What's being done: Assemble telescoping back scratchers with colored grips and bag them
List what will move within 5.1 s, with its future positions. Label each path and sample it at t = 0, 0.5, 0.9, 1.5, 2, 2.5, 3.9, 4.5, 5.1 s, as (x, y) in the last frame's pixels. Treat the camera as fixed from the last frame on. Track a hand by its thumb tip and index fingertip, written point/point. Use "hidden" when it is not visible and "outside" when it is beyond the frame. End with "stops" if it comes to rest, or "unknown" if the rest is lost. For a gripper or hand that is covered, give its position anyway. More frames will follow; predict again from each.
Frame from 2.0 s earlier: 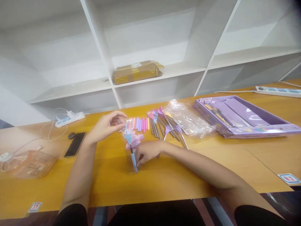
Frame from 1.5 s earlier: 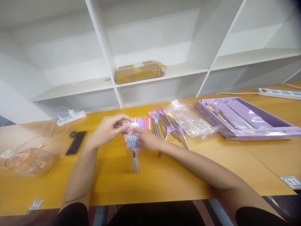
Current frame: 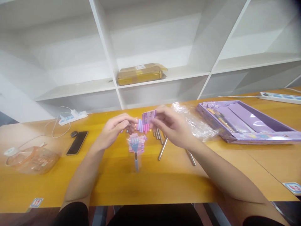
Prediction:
blue back scratcher in clear bag: (135, 151) (138, 150) (138, 150) (139, 150) (139, 150) (139, 150) (139, 153) (138, 150) (143, 146)
small pink-purple label card: (149, 117) (142, 123) (139, 127) (139, 128) (137, 132) (137, 133) (136, 136) (137, 137) (143, 130)
left hand: (130, 122)/(137, 124) (135, 124)/(135, 119) (132, 123)/(134, 120) (132, 123)/(134, 120) (131, 125)/(137, 121) (130, 126)/(137, 121) (132, 122)/(137, 117) (131, 121)/(137, 116) (145, 134)/(142, 116)
right hand: (153, 120)/(152, 119) (150, 125)/(151, 122) (150, 126)/(149, 126) (149, 127)/(148, 128) (148, 132)/(143, 131) (148, 135)/(144, 133) (141, 146)/(133, 136) (141, 145)/(137, 134) (147, 125)/(145, 116)

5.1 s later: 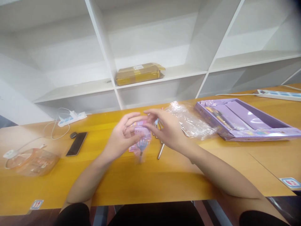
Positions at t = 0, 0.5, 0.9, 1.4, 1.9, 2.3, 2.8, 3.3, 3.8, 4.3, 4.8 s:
small pink-purple label card: (142, 130) (141, 124) (139, 123) (141, 123) (141, 123) (142, 125) (142, 126) (142, 127) (144, 127) (143, 126) (143, 130)
left hand: (143, 133)/(140, 116) (145, 130)/(148, 125) (143, 131)/(146, 123) (142, 127)/(140, 127) (141, 127)/(139, 129) (141, 128)/(137, 132) (140, 132)/(139, 133) (138, 134)/(141, 133) (138, 133)/(141, 133) (139, 132)/(141, 126) (139, 130)/(141, 129)
right hand: (145, 124)/(143, 115) (146, 122)/(144, 123) (146, 127)/(145, 127) (142, 126)/(149, 126) (143, 126)/(155, 129) (144, 129)/(154, 131) (147, 130)/(154, 133) (149, 132)/(155, 135) (150, 130)/(156, 132) (149, 129)/(156, 130) (147, 140)/(152, 141)

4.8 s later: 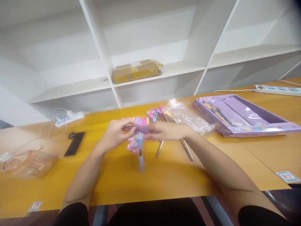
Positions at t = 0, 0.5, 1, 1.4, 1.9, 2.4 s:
blue back scratcher in clear bag: (140, 148) (136, 140) (137, 134) (200, 81) (218, 111) (215, 111)
small pink-purple label card: (141, 129) (135, 121) (133, 112) (211, 52) (209, 99) (205, 100)
left hand: (136, 129)/(138, 128) (130, 121)/(129, 120) (126, 121)/(126, 113) (121, 118)/(122, 112) (118, 115)/(120, 112) (119, 116)/(121, 114)
right hand: (145, 139)/(150, 140) (136, 148)/(137, 148) (136, 140)/(139, 138) (194, 89)/(195, 83) (211, 100)/(214, 96) (206, 101)/(208, 99)

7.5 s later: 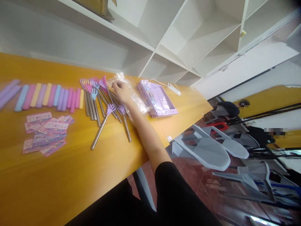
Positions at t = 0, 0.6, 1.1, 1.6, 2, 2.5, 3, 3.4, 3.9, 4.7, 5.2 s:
pink-claw telescoping back scratcher: (111, 96) (111, 96) (110, 100) (107, 91) (107, 85) (103, 82) (105, 51) (115, 20) hidden hidden hidden
pink grip sleeve: (29, 97) (29, 97) (29, 97) (29, 97) (29, 97) (29, 97) outside hidden hidden hidden hidden
right hand: (113, 82)/(113, 88) (104, 89)/(111, 93) (105, 95)/(111, 97) (105, 92)/(109, 97) (104, 85)/(106, 91) (100, 82)/(105, 92) (95, 34)/(107, 61) (118, 1)/(101, 31) unknown

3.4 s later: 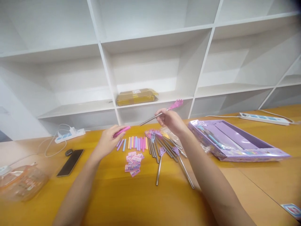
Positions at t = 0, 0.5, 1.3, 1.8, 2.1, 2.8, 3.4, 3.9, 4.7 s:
pink-claw telescoping back scratcher: (160, 114) (155, 120) (153, 122) (148, 118) (145, 121) (138, 123) (138, 124) (138, 125) (138, 129)
pink grip sleeve: (122, 131) (119, 136) (116, 138) (115, 134) (112, 133) (111, 127) (111, 128) (114, 129) (119, 131)
left hand: (125, 133)/(129, 128) (123, 136)/(129, 131) (122, 137)/(126, 132) (121, 133)/(124, 130) (117, 131)/(120, 130) (110, 128)/(115, 125) (111, 129)/(116, 127) (114, 130)/(120, 128) (120, 133)/(126, 130)
right hand: (160, 110)/(156, 115) (157, 115)/(151, 122) (154, 117)/(147, 124) (159, 113)/(158, 106) (157, 119)/(155, 111) (155, 120)/(153, 121) (152, 124)/(149, 124) (153, 125)/(148, 125) (150, 129)/(144, 129)

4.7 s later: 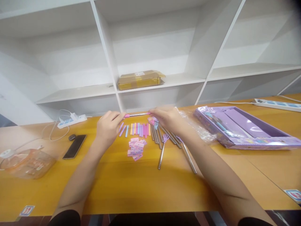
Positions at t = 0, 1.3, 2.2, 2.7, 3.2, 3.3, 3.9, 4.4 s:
pink-claw telescoping back scratcher: (141, 114) (139, 118) (133, 124) (132, 119) (131, 115) (133, 109) (147, 97) (148, 97)
pink grip sleeve: (119, 117) (120, 120) (107, 126) (105, 123) (102, 123) (96, 120) (79, 113) (68, 113)
left hand: (121, 118)/(127, 115) (123, 120)/(130, 118) (122, 126)/(125, 129) (119, 122)/(122, 124) (114, 119)/(116, 123) (110, 118)/(112, 121) (90, 112)/(92, 116) (84, 110)/(86, 114)
right hand: (154, 114)/(148, 115) (152, 119)/(148, 120) (140, 125)/(140, 124) (147, 119)/(144, 120) (152, 112)/(148, 110) (158, 106)/(154, 105) (210, 84)/(203, 84) (219, 85)/(215, 83)

